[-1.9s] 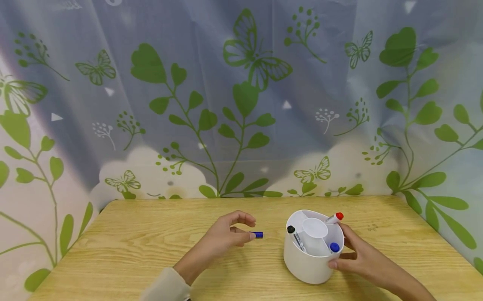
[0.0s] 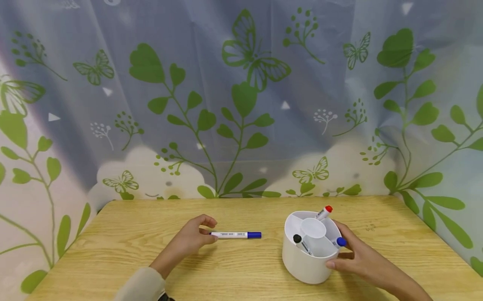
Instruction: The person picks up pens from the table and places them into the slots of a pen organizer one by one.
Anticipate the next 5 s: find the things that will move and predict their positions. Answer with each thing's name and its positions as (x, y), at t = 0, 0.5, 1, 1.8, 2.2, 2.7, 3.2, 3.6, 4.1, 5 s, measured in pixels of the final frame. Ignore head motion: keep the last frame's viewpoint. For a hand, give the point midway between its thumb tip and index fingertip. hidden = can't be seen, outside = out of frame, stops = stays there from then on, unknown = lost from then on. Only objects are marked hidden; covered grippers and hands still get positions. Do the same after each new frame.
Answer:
white marker with blue cap: (235, 235) (234, 234) (236, 234) (236, 233) (236, 233) (236, 229) (240, 235) (238, 241) (242, 243) (260, 234)
left hand: (219, 227) (222, 230) (222, 232) (222, 235) (222, 231) (222, 224) (225, 217) (226, 216) (231, 215) (240, 204)

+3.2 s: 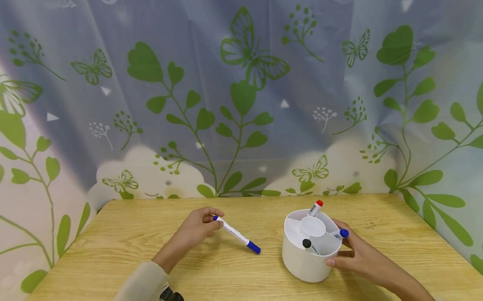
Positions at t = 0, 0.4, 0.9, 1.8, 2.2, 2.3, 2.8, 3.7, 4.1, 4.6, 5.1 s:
white marker with blue cap: (237, 235) (233, 241) (235, 242) (250, 232) (258, 227) (262, 224) (275, 217) (288, 230) (291, 233) (293, 235) (294, 238)
left hand: (225, 216) (226, 215) (230, 214) (240, 203) (246, 200) (249, 198) (260, 194) (276, 209) (283, 214) (285, 220) (290, 225)

